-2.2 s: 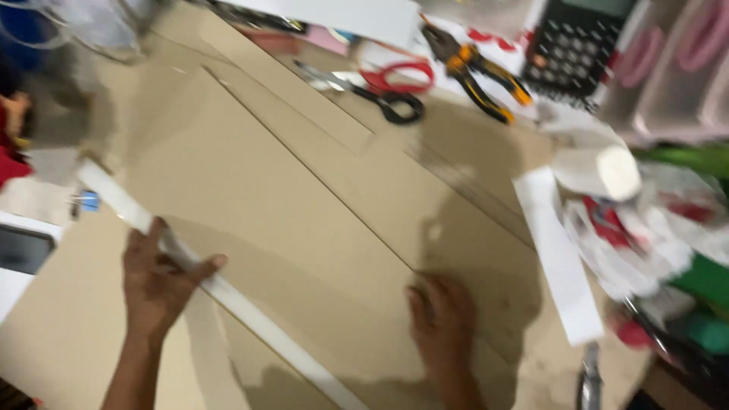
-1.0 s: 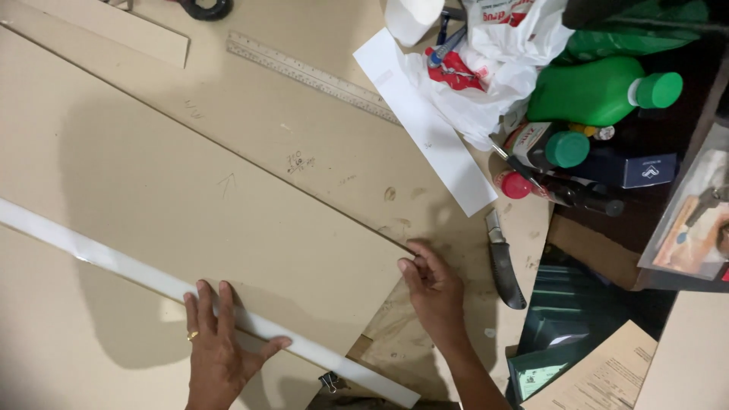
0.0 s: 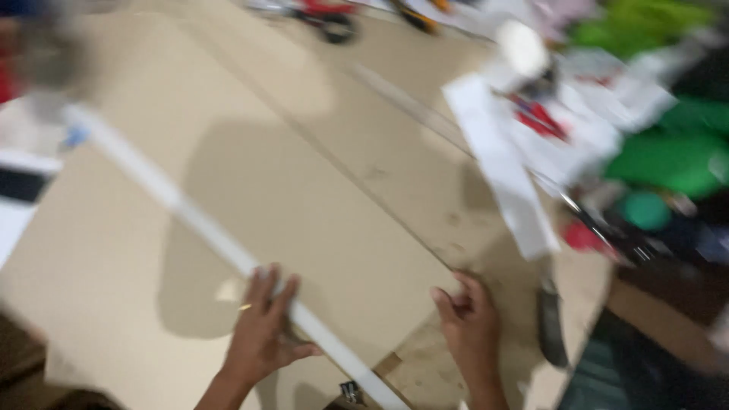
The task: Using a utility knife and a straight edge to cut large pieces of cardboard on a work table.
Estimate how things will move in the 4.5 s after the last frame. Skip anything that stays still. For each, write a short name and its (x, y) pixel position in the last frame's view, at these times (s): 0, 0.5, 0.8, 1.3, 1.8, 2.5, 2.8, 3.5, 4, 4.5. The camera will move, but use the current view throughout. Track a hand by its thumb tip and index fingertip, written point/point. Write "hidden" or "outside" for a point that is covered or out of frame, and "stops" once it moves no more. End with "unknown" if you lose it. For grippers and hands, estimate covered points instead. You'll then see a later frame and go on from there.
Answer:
narrow cardboard panel: (256, 188) (274, 167) (274, 167) (274, 167) (274, 167) (274, 167) (274, 167) (274, 167) (304, 186) (293, 168)
long white straight edge: (233, 253) (273, 216) stops
blue binder clip: (76, 136) (76, 136) (76, 136) (82, 133) (98, 134) (85, 133) stops
left hand: (317, 353)/(293, 281) (139, 207)/(109, 192) (66, 144)/(69, 133) (49, 126)/(78, 134) (67, 124)/(88, 130) (46, 131)/(69, 131) (40, 132)/(46, 129) (172, 220)/(120, 146) (184, 223)/(122, 146) (248, 275)/(183, 199)
right hand: (437, 293)/(454, 277) (336, 277)/(340, 254) (176, 207)/(176, 165) (134, 176)/(133, 140) (132, 178)/(125, 140) (132, 177)/(123, 139) (133, 177)/(129, 137) (172, 140)/(167, 125) (323, 173)/(332, 162) (327, 161)/(342, 156)

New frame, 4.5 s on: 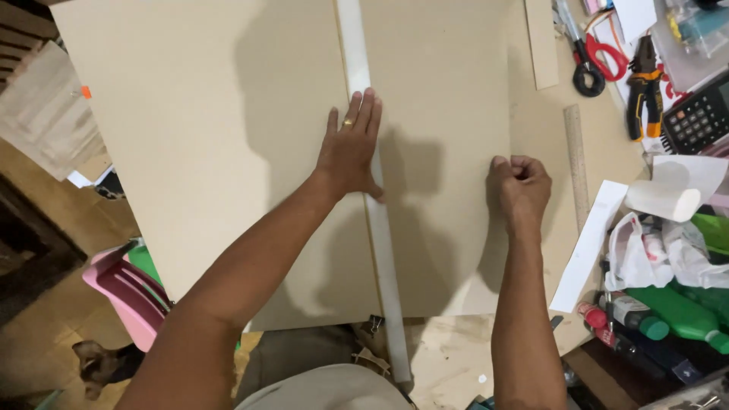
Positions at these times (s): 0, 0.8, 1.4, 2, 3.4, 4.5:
utility knife: (556, 322) (556, 322) (556, 322) (540, 353) (426, 358) (432, 372)
narrow cardboard panel: (439, 131) (438, 125) (456, 134) (488, 170) stops
large cardboard sheet: (262, 148) (262, 148) (262, 148) (262, 148) (267, 188) (265, 179)
long white straight edge: (368, 148) (368, 148) (368, 148) (368, 148) (376, 191) (371, 181)
left hand: (382, 201)/(378, 103) (385, 201)/(382, 100) (381, 200)/(387, 102) (381, 212)/(385, 105) (319, 328)/(317, 316) (319, 325)/(321, 321)
right hand: (499, 161)/(507, 164) (484, 164)/(509, 142) (503, 160)/(535, 140) (516, 351)/(545, 348) (420, 334)/(416, 323) (420, 351)/(416, 342)

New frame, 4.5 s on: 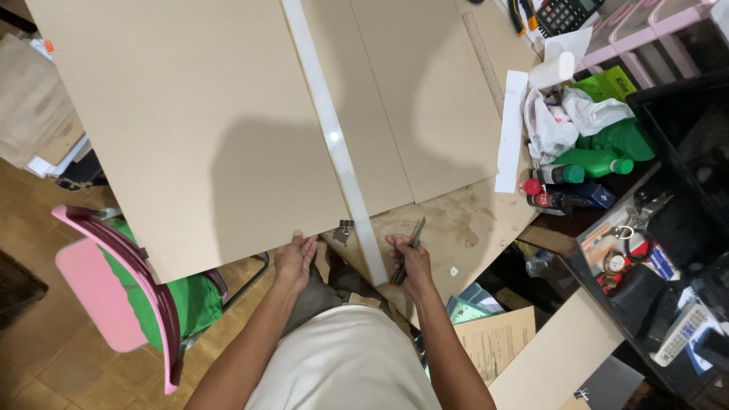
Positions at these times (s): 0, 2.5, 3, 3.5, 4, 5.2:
utility knife: (409, 251) (382, 270) (399, 239) (354, 91) outside outside
long white straight edge: (331, 125) (338, 109) stops
left hand: (301, 232)/(303, 235) (151, 372)/(153, 365) (282, 124)/(267, 91) (296, 3)/outside outside outside
right hand: (397, 241)/(393, 239) (391, 254)/(384, 263) (404, 234)/(403, 226) (360, 111)/(363, 97) outside outside

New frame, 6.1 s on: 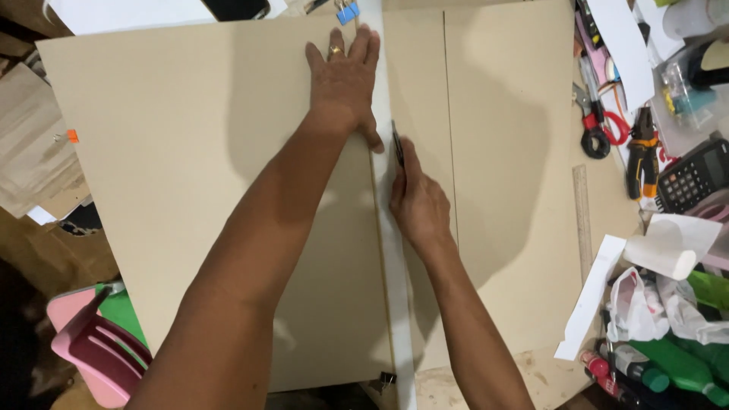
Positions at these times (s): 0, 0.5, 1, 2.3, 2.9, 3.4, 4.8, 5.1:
utility knife: (399, 150) (400, 169) (404, 221) (414, 324) (420, 364) outside (424, 274) (413, 124)
left hand: (379, 155)/(374, 33) (372, 213)/(376, 147) (384, 262)/(379, 177) (396, 363)/(391, 281) (406, 387)/(399, 305) (403, 382)/(394, 300) (378, 174)/(368, 75) (376, 164)/(369, 54)
right hand: (401, 175)/(405, 137) (403, 194)/(407, 159) (409, 241)/(411, 208) (416, 345)/(420, 312) (422, 389)/(426, 353) outside/(427, 402) (424, 297)/(434, 264) (415, 152)/(424, 113)

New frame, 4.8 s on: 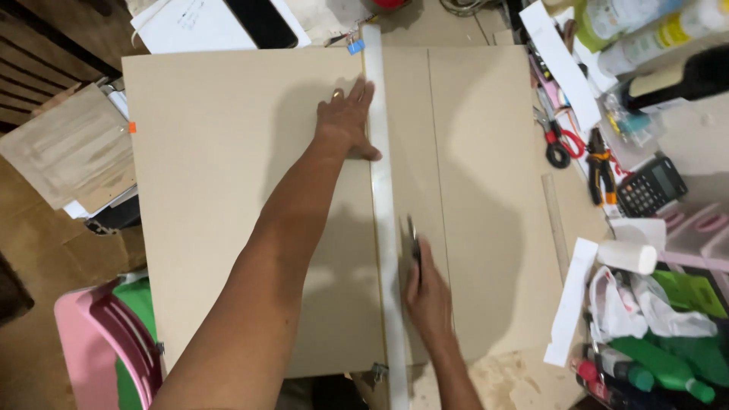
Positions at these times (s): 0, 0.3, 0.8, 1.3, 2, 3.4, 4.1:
utility knife: (415, 248) (405, 120) (389, 66) (386, 62) (390, 88) (399, 193) (406, 310)
left hand: (377, 163)/(372, 86) (375, 155)/(373, 71) (374, 145)/(371, 69) (376, 148)/(372, 68) (374, 143)/(372, 67) (379, 260)/(379, 185) (385, 274)/(381, 215)
right hand: (415, 268)/(423, 240) (407, 141)/(414, 112) (390, 80)/(396, 56) (387, 77)/(392, 54) (392, 106)/(394, 83) (399, 210)/(403, 186) (408, 336)/(412, 305)

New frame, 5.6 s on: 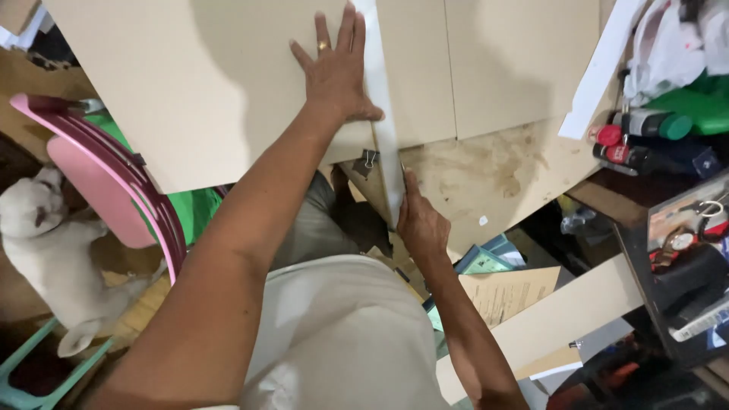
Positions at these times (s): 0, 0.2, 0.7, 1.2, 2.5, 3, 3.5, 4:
utility knife: (404, 182) (402, 181) (425, 160) outside outside outside outside outside
left hand: (380, 121)/(357, 19) (380, 121)/(356, 18) (367, 67)/outside outside outside outside outside outside
right hand: (404, 205)/(410, 175) (405, 205)/(409, 179) (419, 176)/(433, 149) outside outside outside outside outside

